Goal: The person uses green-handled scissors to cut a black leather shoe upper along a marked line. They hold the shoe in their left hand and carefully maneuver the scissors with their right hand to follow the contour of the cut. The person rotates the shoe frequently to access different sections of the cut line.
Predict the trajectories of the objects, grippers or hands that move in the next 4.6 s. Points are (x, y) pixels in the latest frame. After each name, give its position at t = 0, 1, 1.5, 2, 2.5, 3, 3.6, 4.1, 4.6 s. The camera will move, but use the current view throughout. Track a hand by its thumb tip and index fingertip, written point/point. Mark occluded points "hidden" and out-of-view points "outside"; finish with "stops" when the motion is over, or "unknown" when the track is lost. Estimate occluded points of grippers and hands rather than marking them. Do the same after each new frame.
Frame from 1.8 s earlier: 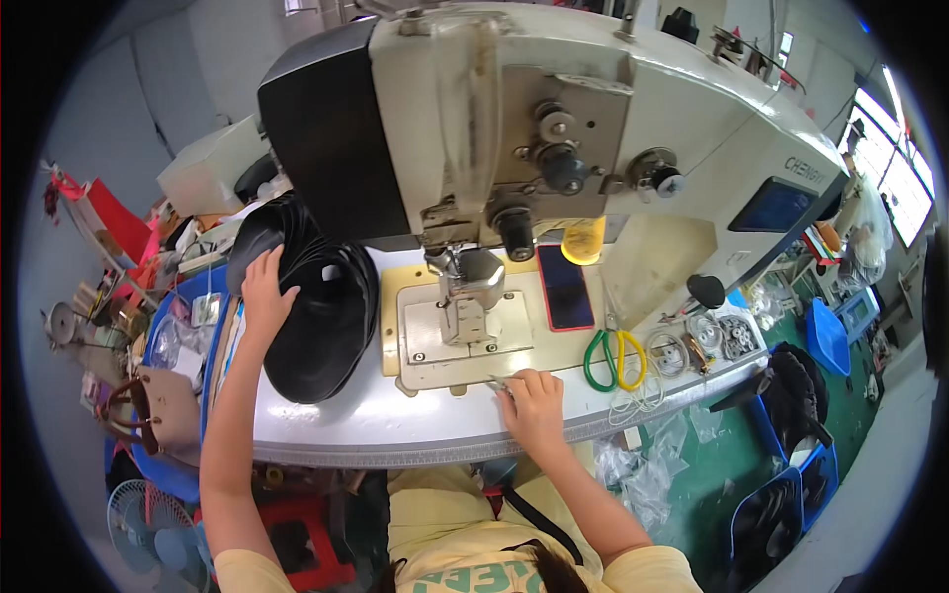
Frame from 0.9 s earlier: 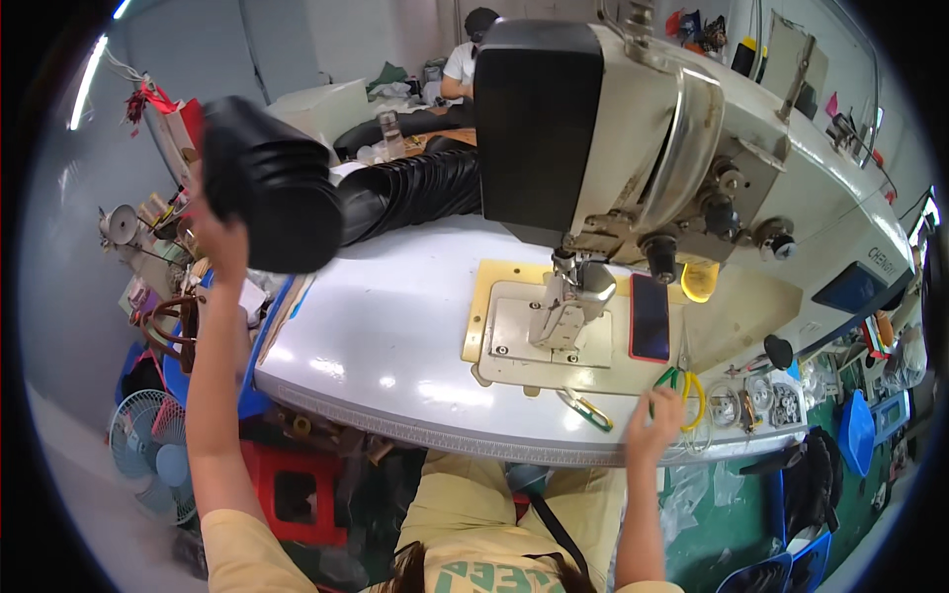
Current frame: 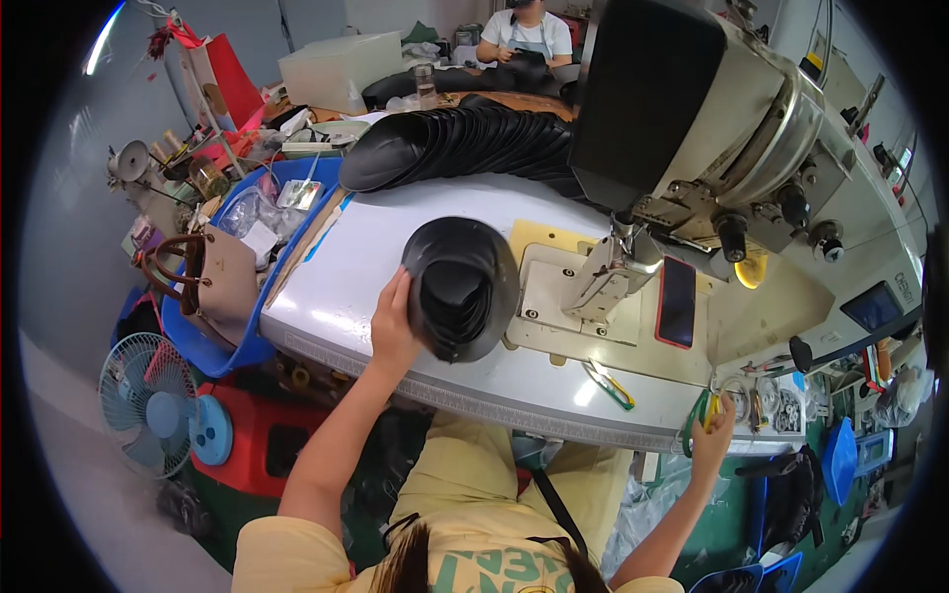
green and yellow handled scissors: (706, 411) (595, 432) (611, 443) (637, 448) (636, 460) (639, 464) (634, 460) stops
nested stack of black shoe uppers: (460, 289) (464, 240) stops
black leather shoe upper: hidden (470, 313) (520, 360) (564, 365) (571, 371) (581, 378) (570, 380) stops
left hand: (418, 310)/(404, 273) (443, 307)/(424, 288) (517, 391)/(522, 358) (568, 407)/(568, 383) (578, 410)/(577, 388) (591, 414)/(590, 395) (583, 414)/(579, 392) (582, 430)/(582, 401) (579, 434)/(582, 405)
right hand: (696, 423)/(721, 396) (558, 470)/(571, 428) (560, 490)/(583, 444) (580, 496)/(606, 461) (589, 511)/(596, 473) (589, 511)/(598, 473) (583, 508)/(591, 473) (587, 520)/(590, 479) (584, 520)/(587, 478)

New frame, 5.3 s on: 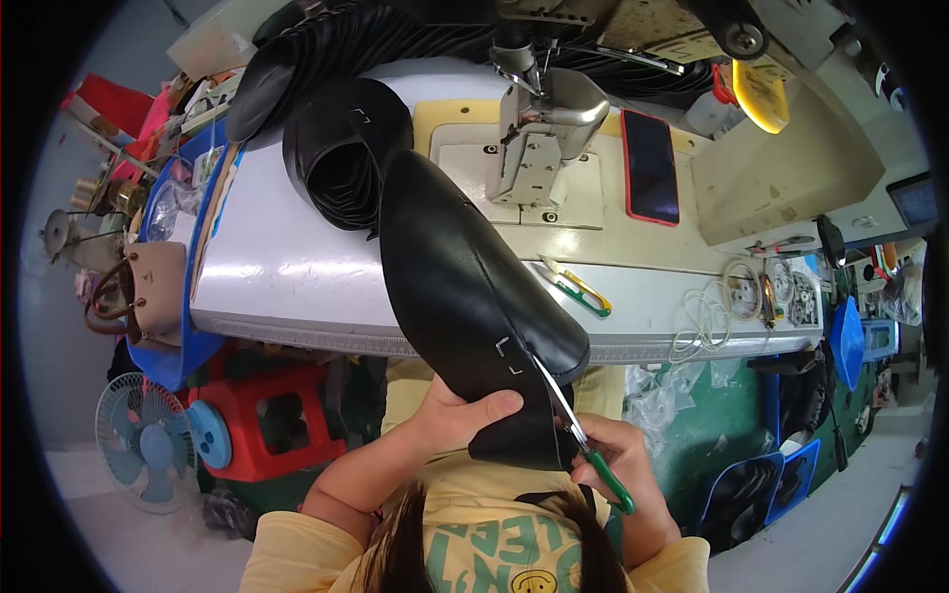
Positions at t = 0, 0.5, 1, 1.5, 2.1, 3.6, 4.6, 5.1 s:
green and yellow handled scissors: (580, 437) (582, 453) (546, 431) (519, 356) (509, 410) (479, 406) (501, 407) (491, 419)
black leather shoe upper: (482, 308) (482, 334) (386, 324) (413, 336) (412, 393) (375, 402) (350, 410) (346, 421)
left hand: (518, 398)/(525, 358) (520, 424)/(524, 383) (430, 371)/(436, 342) (412, 425)/(429, 381) (414, 396)/(397, 381) (391, 364)/(369, 348) (375, 382)/(366, 356) (377, 408)/(384, 372)
right hand: (561, 482)/(557, 423) (561, 493)/(555, 439) (535, 461)/(551, 412) (500, 385)/(530, 341) (490, 457)/(497, 377) (472, 459)/(454, 386) (495, 462)/(486, 395) (494, 467)/(483, 414)

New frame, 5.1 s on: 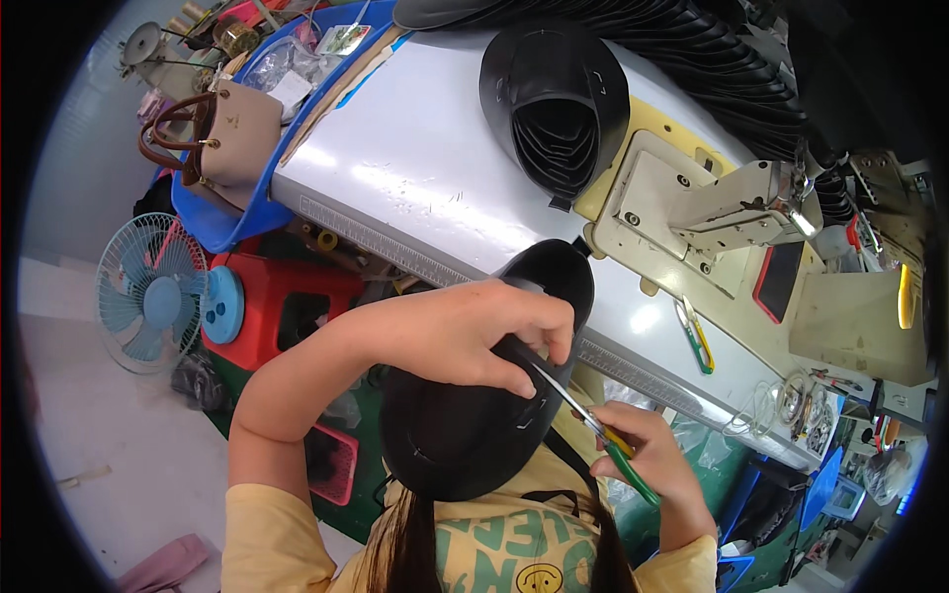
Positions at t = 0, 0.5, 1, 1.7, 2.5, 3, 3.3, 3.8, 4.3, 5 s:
green and yellow handled scissors: (598, 428) (604, 424) (618, 429) (622, 438) (626, 438) (629, 440) (612, 453) (626, 467) (622, 475) (599, 480)
black leather shoe upper: (482, 388) (520, 350) (484, 353) (504, 356) (513, 357) (527, 361) (520, 363) (505, 386) (489, 410) (469, 413)
left hand: (528, 388)/(553, 354) (440, 335)/(466, 339) (427, 363)/(434, 301) (447, 372)/(457, 324) (451, 389)/(466, 353) (460, 404)/(480, 362) (477, 372)/(523, 343) (522, 383)/(553, 356) (526, 406)/(557, 395) (530, 418)/(551, 415)
right hand: (585, 475)/(587, 419) (592, 466)/(582, 414) (614, 474)/(598, 417) (606, 484)/(601, 430) (612, 487)/(602, 429) (618, 489)/(604, 432) (608, 504)/(596, 447) (618, 518)/(611, 455) (620, 522)/(612, 464) (596, 522)/(587, 471)

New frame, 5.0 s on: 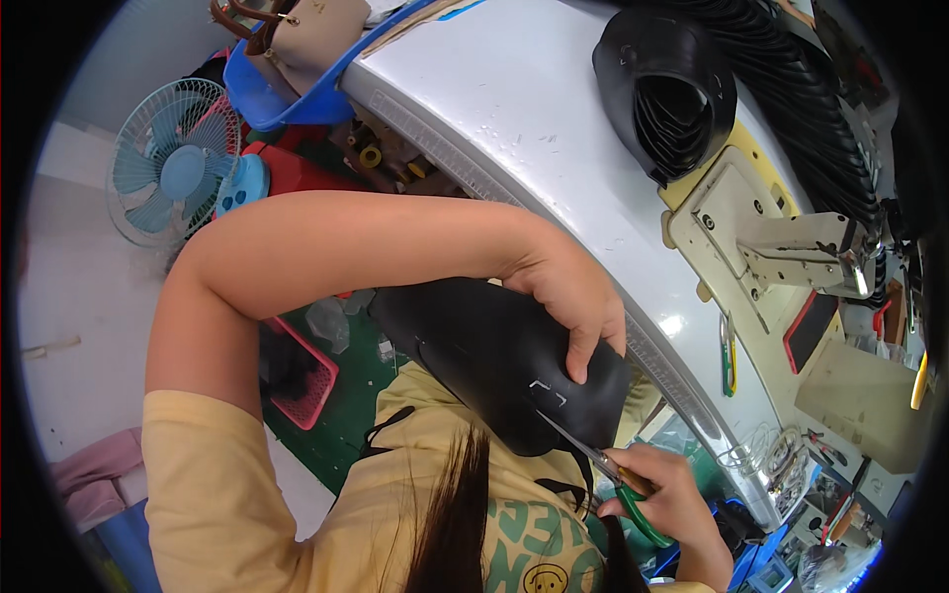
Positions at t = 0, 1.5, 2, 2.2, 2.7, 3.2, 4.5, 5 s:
green and yellow handled scissors: (611, 471) (640, 399) (651, 396) (655, 399) (675, 354) (717, 349) (659, 352) (678, 411)
black leather shoe upper: (507, 363) (586, 270) (597, 277) (590, 277) (543, 276) (457, 34) (472, 27) (472, 27)
black leather shoe upper: hidden hidden hidden hidden hidden hidden (656, 124) (693, 223)
left hand: (576, 384)/(590, 389) (588, 340)/(617, 298) (605, 353)/(640, 311) (577, 346)/(607, 281) (534, 357)/(571, 283) (447, 106)/(467, 66) (619, 129)/(587, 97) (671, 260)/(683, 246)
right hand: (596, 515)/(602, 459) (586, 438)/(648, 355) (594, 426)/(670, 355) (597, 430)/(662, 364) (623, 356)/(694, 287) (666, 360)/(695, 322) (618, 383)/(659, 315) (641, 444)/(680, 385)

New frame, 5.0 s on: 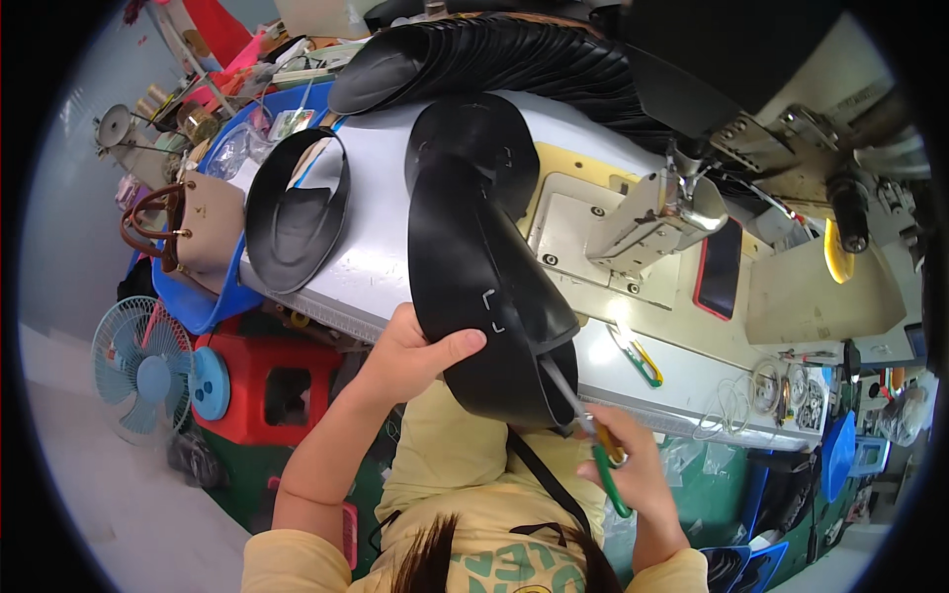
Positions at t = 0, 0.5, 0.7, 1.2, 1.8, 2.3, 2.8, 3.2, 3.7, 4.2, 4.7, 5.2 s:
green and yellow handled scissors: (590, 430) (585, 439) (585, 439) (588, 447) (583, 446) (569, 460) (628, 466) (590, 437) (586, 440) (591, 443) (595, 448) (587, 461)
black leather shoe upper: (486, 294) (497, 309) (500, 312) (501, 322) (489, 327) (429, 364) (456, 438) (524, 402) (527, 432) (520, 437) (501, 436) (459, 440)
left hand: (478, 334)/(490, 315) (507, 340)/(516, 321) (510, 342)/(520, 323) (513, 367)/(522, 341) (512, 393)/(518, 365) (465, 421)/(495, 405) (488, 441)/(509, 422) (518, 404)/(511, 385) (536, 398)/(514, 381) (541, 397)/(521, 379) (528, 405)/(510, 386) (504, 429)/(515, 392)
right hand: (567, 472)/(583, 408) (556, 473)/(567, 416) (559, 475)/(569, 420) (563, 489)/(568, 430) (560, 494)/(563, 433) (572, 482)/(564, 435) (628, 493)/(627, 442) (561, 487)/(576, 395) (575, 491)/(560, 414) (576, 494)/(564, 425) (574, 497)/(577, 430) (574, 506)/(571, 450)

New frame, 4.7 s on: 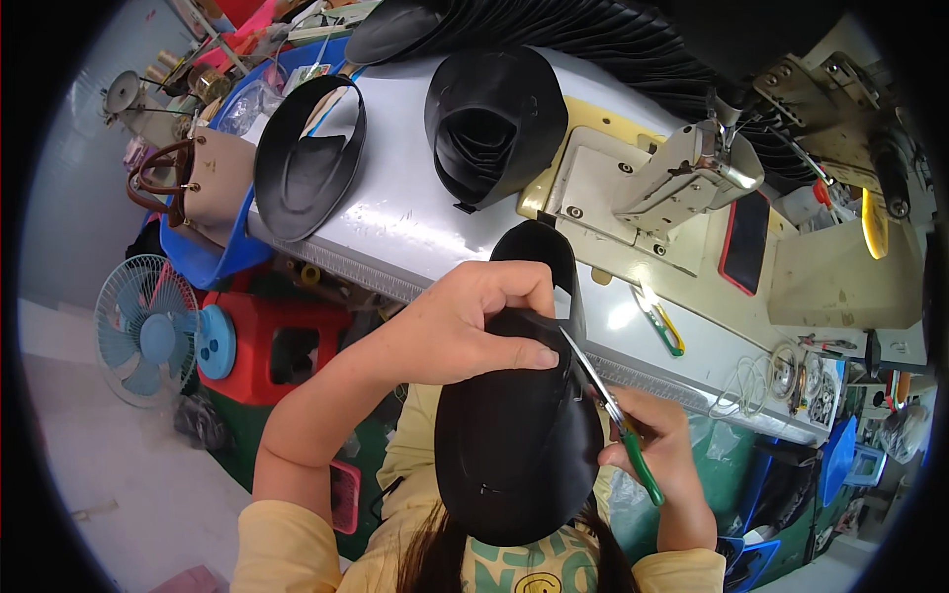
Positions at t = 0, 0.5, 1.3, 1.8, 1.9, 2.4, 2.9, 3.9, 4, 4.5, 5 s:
green and yellow handled scissors: (615, 415) (605, 429) (603, 433) (596, 438) (598, 439) (597, 439) (594, 440) (576, 456) (583, 452) (587, 450) (601, 463)
black leather shoe upper: (519, 393) (472, 397) (490, 366) (469, 370) (470, 369) (463, 360) (464, 358) (445, 357) (454, 349) (453, 349) (432, 392)
left hand: (551, 360)/(532, 337) (522, 387)/(536, 346) (422, 368)/(449, 345) (419, 384)/(424, 317) (421, 379)/(425, 318) (413, 368)/(419, 312) (412, 375)/(423, 333) (395, 346)/(447, 315) (414, 346)/(456, 311) (435, 344)/(483, 313) (456, 371)/(500, 357)
right hand: (591, 468)/(597, 395) (589, 478)/(589, 417) (593, 475)/(578, 425) (581, 481)/(567, 417) (583, 483)/(564, 418) (582, 483)/(575, 427) (579, 483)/(568, 430) (566, 505)/(561, 450) (565, 501)/(562, 446) (574, 503)/(570, 443) (595, 515)/(584, 452)

